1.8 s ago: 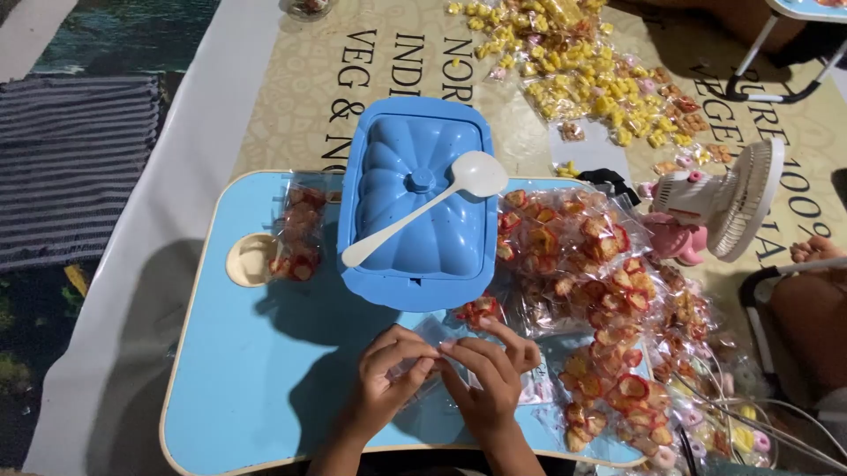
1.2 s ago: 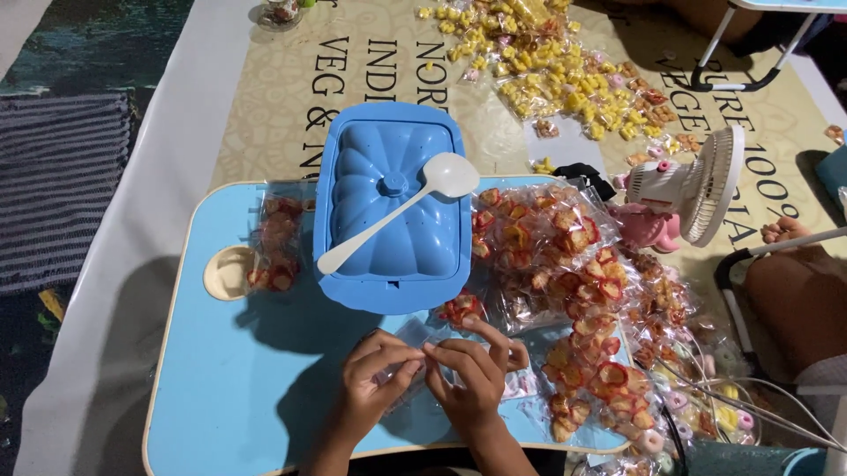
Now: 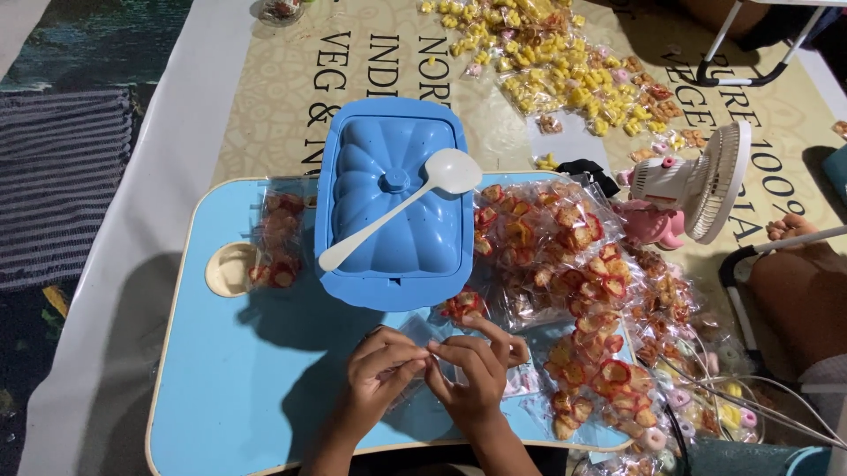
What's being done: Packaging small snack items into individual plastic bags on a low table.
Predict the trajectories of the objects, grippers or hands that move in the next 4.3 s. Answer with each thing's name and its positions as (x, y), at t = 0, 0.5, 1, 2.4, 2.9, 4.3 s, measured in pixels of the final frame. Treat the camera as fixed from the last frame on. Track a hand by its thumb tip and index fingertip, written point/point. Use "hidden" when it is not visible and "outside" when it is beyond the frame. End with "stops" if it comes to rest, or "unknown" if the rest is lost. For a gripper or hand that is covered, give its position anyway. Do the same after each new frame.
right hand: (426, 352)/(433, 354) (433, 349)/(435, 350) (433, 350)/(434, 351) (282, 475)/(245, 458) outside/(233, 456) (420, 346)/(431, 348)

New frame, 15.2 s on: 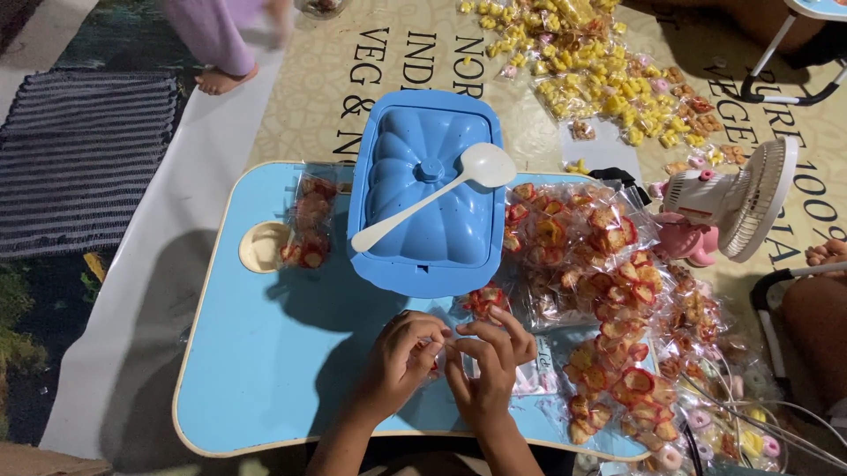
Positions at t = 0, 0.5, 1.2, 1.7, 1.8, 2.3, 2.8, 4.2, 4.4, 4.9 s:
left hand: (436, 346)/(440, 340) (438, 345)/(440, 341) (436, 345)/(436, 342) (430, 349)/(430, 343) (432, 351)/(432, 342) (437, 349)/(432, 342) (432, 347)/(426, 339) (438, 352)/(429, 347) (437, 351)/(426, 346) (421, 350)/(412, 347)
right hand: (449, 353)/(452, 348) (451, 351)/(452, 346) (450, 347)/(455, 343) (448, 347)/(453, 343) (448, 348)/(453, 344) (446, 350)/(451, 346) (452, 347)/(456, 344) (461, 349)/(462, 346) (465, 349)/(465, 344) (472, 349)/(470, 341)

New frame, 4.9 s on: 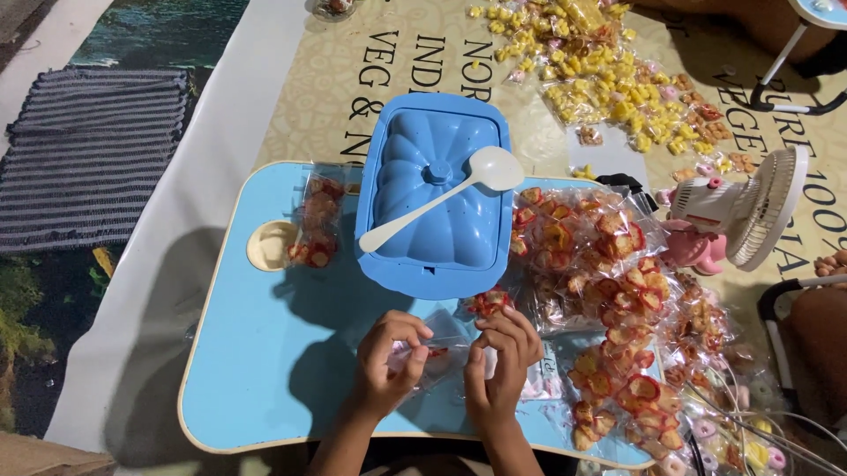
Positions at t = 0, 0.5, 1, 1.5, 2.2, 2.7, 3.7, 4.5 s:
small clear bag with a red-orange snack: (427, 356) (418, 354) (405, 351) (399, 349) (405, 336) (406, 336) (407, 342) (404, 346)
stack of empty clear plastic bags: (533, 377) (533, 377) (533, 377) (533, 377) (533, 377) (533, 377) (515, 365) (510, 367)
left hand: (425, 350)/(416, 347) (406, 346)/(401, 345) (388, 341)/(384, 339) (380, 343)/(374, 340) (389, 332)/(383, 329) (390, 332)/(385, 327) (388, 340)/(385, 335) (388, 340)/(383, 336)
right hand: (475, 350)/(474, 343) (491, 350)/(488, 341) (501, 347)/(499, 341) (522, 344)/(522, 342) (517, 369)/(519, 366) (509, 380)/(509, 368) (511, 371)/(509, 359) (524, 407)/(510, 355)

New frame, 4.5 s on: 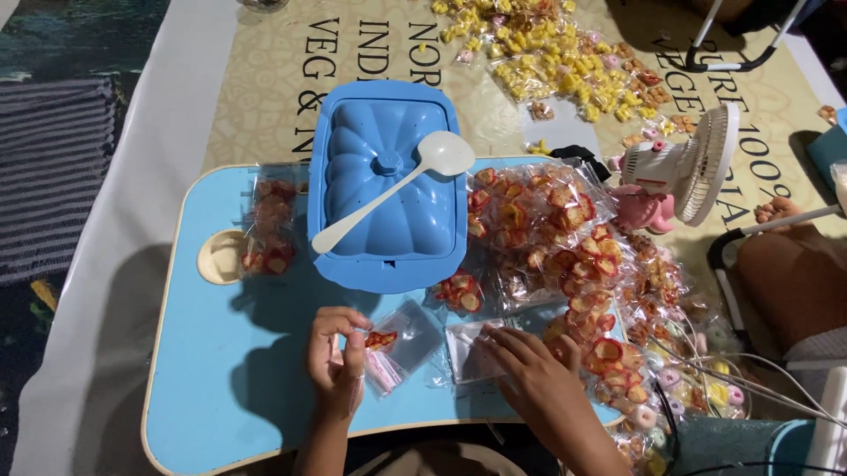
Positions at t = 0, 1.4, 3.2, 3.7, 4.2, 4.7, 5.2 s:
small clear bag with a red-orange snack: (376, 341) (376, 343) (379, 340) (382, 337) (391, 362) (432, 333) (431, 337)
stack of empty clear plastic bags: (483, 349) (474, 338) (506, 371) stops
left hand: (359, 338)/(354, 334) (364, 338)/(361, 337) (367, 337)/(364, 334) (377, 340)/(374, 335) (426, 365)/(412, 362) (422, 356)/(401, 321) (423, 352)/(414, 329)
right hand: (502, 385)/(483, 337) (511, 348)/(508, 331) (531, 423)/(526, 422) (385, 395)/(391, 368) (393, 375)/(413, 343) (443, 350)/(456, 323) (459, 341)/(470, 309)

